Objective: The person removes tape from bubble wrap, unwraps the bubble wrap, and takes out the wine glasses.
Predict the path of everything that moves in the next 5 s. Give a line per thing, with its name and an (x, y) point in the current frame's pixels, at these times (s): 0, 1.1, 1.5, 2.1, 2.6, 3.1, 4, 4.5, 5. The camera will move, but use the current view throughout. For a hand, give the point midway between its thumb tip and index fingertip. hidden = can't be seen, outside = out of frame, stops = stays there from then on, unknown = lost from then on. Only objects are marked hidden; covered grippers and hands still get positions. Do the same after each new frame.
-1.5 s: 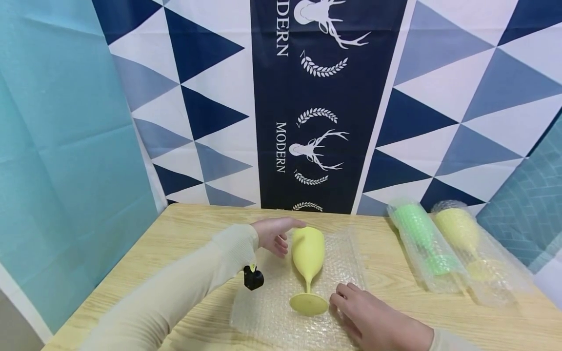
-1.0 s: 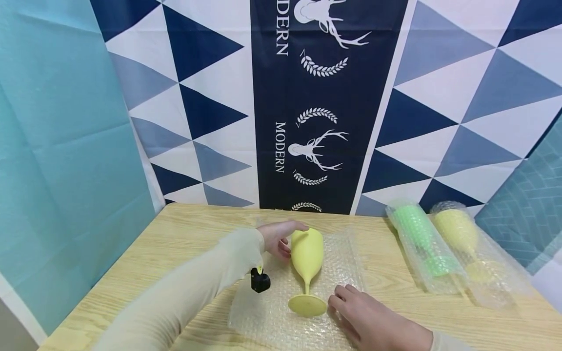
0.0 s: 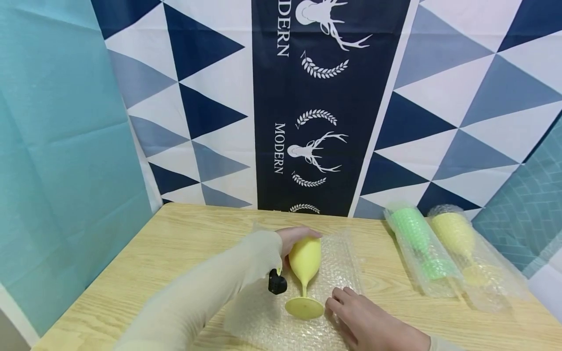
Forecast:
yellow plastic wine glass: (305, 267) (310, 268) (310, 270) (311, 279) (308, 287) (311, 300) (265, 274) (241, 239) (230, 214)
left hand: (325, 242) (331, 239) (326, 237) (329, 245) (326, 257) (330, 278) (285, 245) (254, 210) (239, 186)

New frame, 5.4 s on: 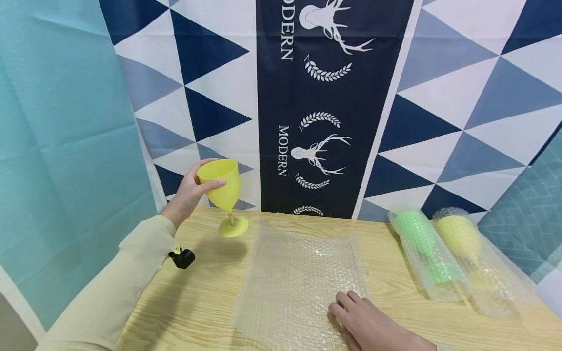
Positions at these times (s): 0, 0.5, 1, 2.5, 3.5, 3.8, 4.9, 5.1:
yellow plastic wine glass: (223, 193) (207, 194) (201, 203) stops
left hand: (229, 171) (212, 172) (206, 183) (205, 203) (232, 222) (246, 224) (288, 278) (289, 298)

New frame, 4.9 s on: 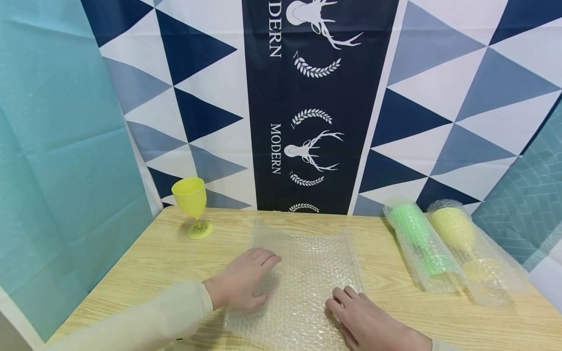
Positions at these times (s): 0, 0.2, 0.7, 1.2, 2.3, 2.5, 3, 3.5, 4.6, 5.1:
left hand: (284, 276) (285, 296) (267, 319) (266, 318) (266, 320) stops
right hand: (340, 321) (340, 320) (341, 319) (340, 320) (346, 319) (348, 319) (355, 315) (364, 291) (428, 234) unknown

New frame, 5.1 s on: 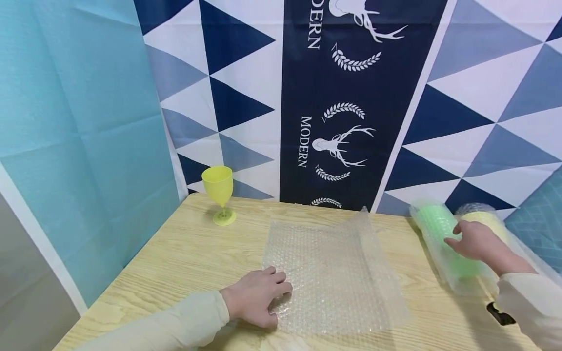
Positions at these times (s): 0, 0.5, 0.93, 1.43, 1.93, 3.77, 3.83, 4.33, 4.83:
green wine glass in bubble wrap: (450, 246) (447, 247) (446, 249) (441, 252) stops

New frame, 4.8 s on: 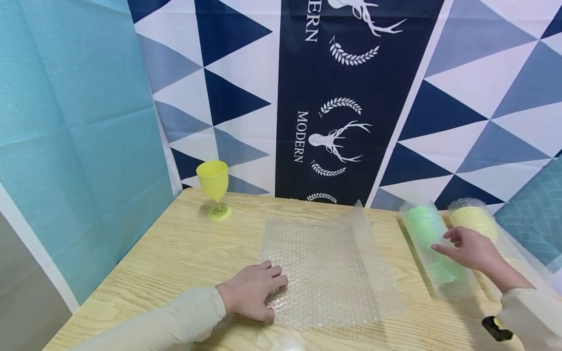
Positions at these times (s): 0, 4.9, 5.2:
green wine glass in bubble wrap: (436, 247) (339, 238) (319, 248)
right hand: (450, 242) (357, 241) (334, 248)

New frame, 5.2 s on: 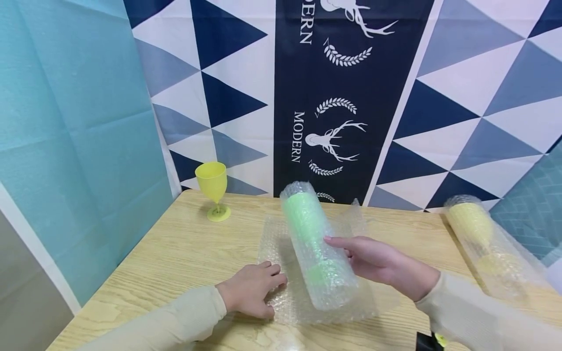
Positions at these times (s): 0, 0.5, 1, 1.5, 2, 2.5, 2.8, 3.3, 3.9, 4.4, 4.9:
green wine glass in bubble wrap: (316, 245) (319, 260) (322, 265) stops
left hand: (286, 300) (286, 300) (286, 300) (293, 290) (315, 262) (327, 264) (331, 266) (330, 266) (330, 265) (326, 263) (331, 264)
right hand: (331, 245) (331, 259) (336, 265) (337, 268) (336, 268) (337, 267) (338, 267) (347, 271) (351, 255) (335, 227) (327, 229)

